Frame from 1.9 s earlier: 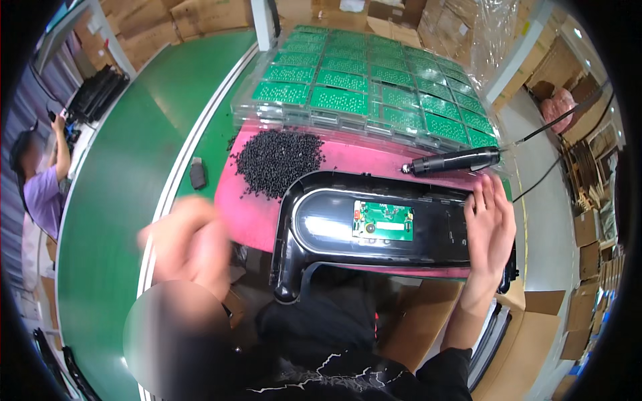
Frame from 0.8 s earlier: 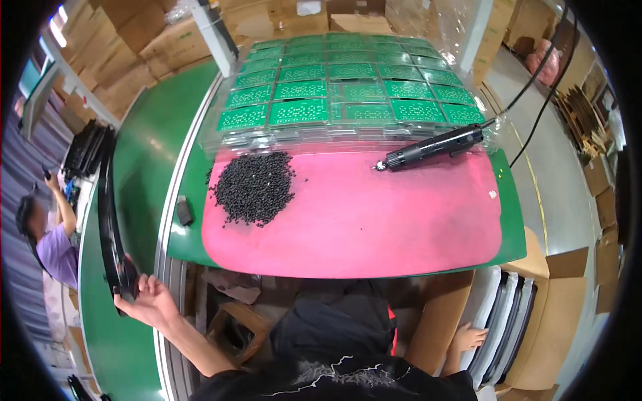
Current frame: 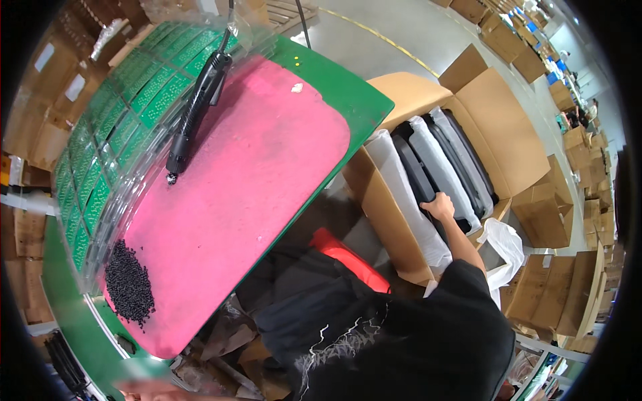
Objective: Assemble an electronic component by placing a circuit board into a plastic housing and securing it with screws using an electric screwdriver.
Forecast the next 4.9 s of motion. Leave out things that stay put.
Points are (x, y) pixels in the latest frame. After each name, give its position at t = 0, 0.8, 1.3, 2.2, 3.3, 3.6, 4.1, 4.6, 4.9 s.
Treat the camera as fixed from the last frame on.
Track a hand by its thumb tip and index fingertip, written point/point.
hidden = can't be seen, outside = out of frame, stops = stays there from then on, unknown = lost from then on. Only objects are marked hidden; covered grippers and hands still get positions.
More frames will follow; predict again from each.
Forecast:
black plastic housing: (420, 180) (311, 209) (200, 249) stops
green circuit board: (175, 93) (175, 93) (172, 94) (168, 261) (197, 247) (194, 248) (191, 249) (188, 251) (179, 255)
left hand: (149, 400)/(126, 395) (248, 333)/(272, 288) (182, 321)/(181, 321) (177, 318)/(133, 265) (189, 284)/(167, 253) (186, 286)/(162, 255) (184, 286)/(159, 256) (185, 287)/(157, 256) (183, 288)/(154, 253)
right hand: (422, 206)/(434, 202) (349, 169)/(309, 108) (164, 96)/(154, 85) (103, 195)/(127, 188) (228, 233)/(196, 207) (225, 233)/(195, 208) (222, 234)/(190, 210) (219, 236)/(183, 212) (191, 107)/(189, 76)

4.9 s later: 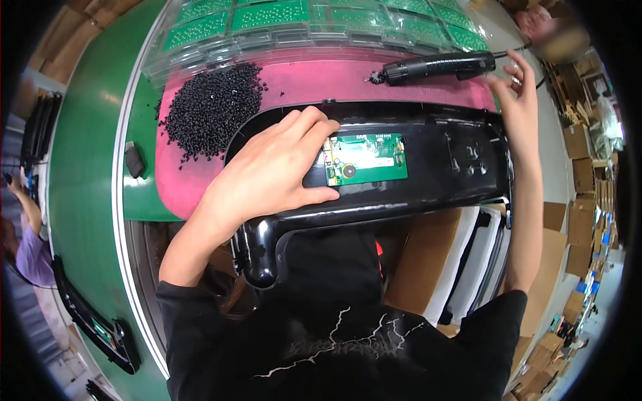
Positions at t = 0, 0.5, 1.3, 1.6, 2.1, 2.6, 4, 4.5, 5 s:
green circuit board: (366, 159) (358, 154) (349, 155) stops
black electric screwdriver: (437, 67) (437, 42) (288, 58) (294, 59) (460, 118) (456, 144) (490, 120) (485, 116) (476, 109)
left hand: (328, 190)/(335, 128) (320, 180)/(323, 124) (283, 134)/(283, 138) (290, 142)/(293, 138) (319, 148)/(320, 138) (315, 148)/(317, 140) (320, 169)/(317, 158) (318, 163)/(319, 154) (305, 162)/(325, 152)
right hand: (489, 76)/(501, 55) (446, 14)/(449, 9) outside (464, 3)/(397, 1) (579, 149)/(507, 83) (575, 236)/(520, 148) (542, 129)/(466, 85) (542, 129)/(463, 85) (532, 97)/(453, 71)

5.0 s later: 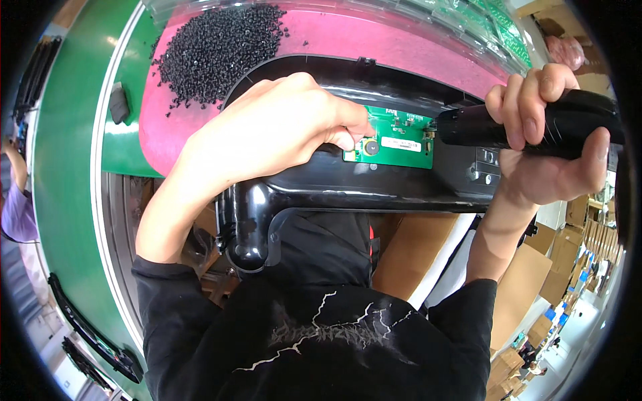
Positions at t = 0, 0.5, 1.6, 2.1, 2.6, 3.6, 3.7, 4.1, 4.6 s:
black electric screwdriver: (527, 124) (529, 138) (499, 97) (499, 126) (494, 144) (484, 164) (480, 157) (474, 140) (466, 144)
left hand: (331, 133)/(358, 126) (341, 137)/(353, 126) (360, 88)/(332, 89) (344, 128)/(333, 113) (332, 122)/(336, 110) (331, 92)/(330, 88) (331, 94)/(325, 89) (339, 111)/(326, 101) (321, 137)/(319, 124)
right hand: (609, 144)/(544, 82) (609, 193)/(548, 101) (601, 113)/(473, 40) (614, 236)/(520, 80) (616, 230)/(568, 111) (586, 266)/(508, 129) (572, 255)/(484, 118) (523, 284)/(427, 113) (525, 269)/(432, 116)

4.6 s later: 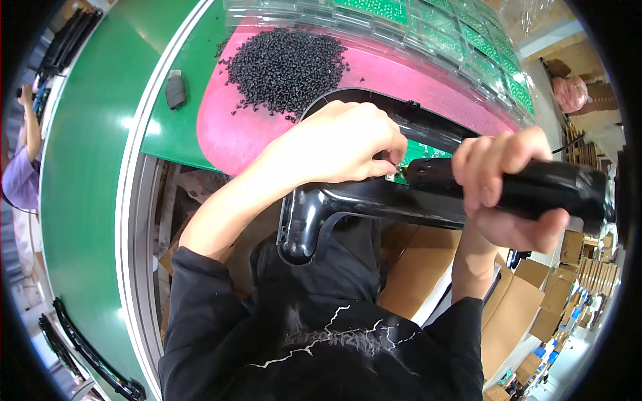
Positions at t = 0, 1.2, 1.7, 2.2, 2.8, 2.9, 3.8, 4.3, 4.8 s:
black plastic housing: (411, 175) (411, 175) (411, 175) (411, 175) (438, 180) (428, 161) (429, 146) outside (52, 139)
green circuit board: (421, 160) (421, 160) (421, 160) (421, 160) (442, 175) (430, 154) (406, 140) (110, 17) (57, 162)
black electric screwdriver: (507, 183) (538, 215) (534, 218) (533, 191) (499, 98) stops
left hand: (393, 165)/(390, 153) (403, 146)/(402, 118) (394, 136)/(405, 125) (322, 66)/(307, 48) (313, 223)/(337, 209) (290, 209)/(319, 187) (237, 198)/(274, 163) (91, 202)/(106, 161) (79, 180)/(85, 166)
right hand: (568, 250)/(516, 162) (586, 261)/(559, 191) (581, 272)/(558, 196) (581, 216)/(533, 160) unknown

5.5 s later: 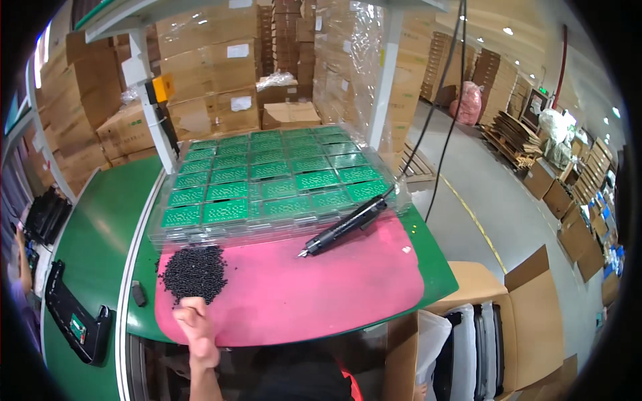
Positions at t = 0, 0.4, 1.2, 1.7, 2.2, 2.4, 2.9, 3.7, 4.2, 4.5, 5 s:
black plastic housing: (444, 356) (444, 356) (444, 356) (452, 361) (477, 360) (524, 330) (325, 300) (309, 303) stops
green circuit board: (317, 180) (317, 180) (317, 180) (317, 180) (317, 180) (317, 180) (317, 180) (317, 163) (286, 273) (304, 338) (304, 301)
white foam packing sheet: (431, 341) (431, 345) (443, 351) (431, 365) stops
left hand: (212, 339)/(194, 319) (264, 327)/(265, 324) (239, 317)/(225, 303) (251, 318)/(254, 320) (269, 344)/(270, 347) (308, 365)/(313, 372) (232, 345)/(230, 353) (234, 345)/(222, 348) (261, 301)/(249, 247) (272, 350)/(282, 309) (276, 320)/(277, 288)
right hand: (432, 370)/(450, 364) (417, 337)/(430, 329) (434, 375)/(430, 379) (440, 387)/(445, 385) (480, 386)/(480, 390) (519, 361)/(517, 357) (359, 348)/(353, 347) (311, 178)/(318, 132) (312, 278)/(319, 235) (346, 334)/(339, 317) (339, 315)/(334, 283)

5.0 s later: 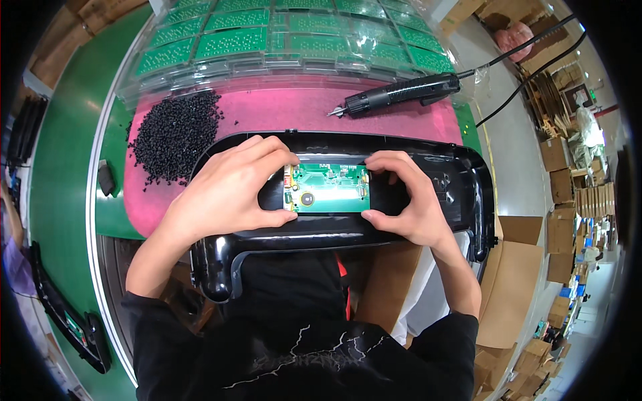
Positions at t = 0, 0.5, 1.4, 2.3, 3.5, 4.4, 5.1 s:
green circuit board: (327, 187) (321, 189) (318, 186) (299, 172) stops
black electric screwdriver: (401, 94) (401, 94) (401, 94) (375, 113) (386, 187) (361, 182) (400, 120)
left hand: (283, 212)/(290, 163) (279, 215)/(289, 165) (285, 223)/(282, 151) (288, 198)/(278, 158) (282, 190)/(284, 179) (281, 193)/(282, 178) (271, 176)/(273, 166)
right hand: (370, 215)/(373, 168) (366, 212)/(367, 168) (439, 126)/(463, 97) (467, 59)/(411, 46) (532, 223)/(478, 133) (511, 211)/(439, 132) (438, 91)/(404, 79)

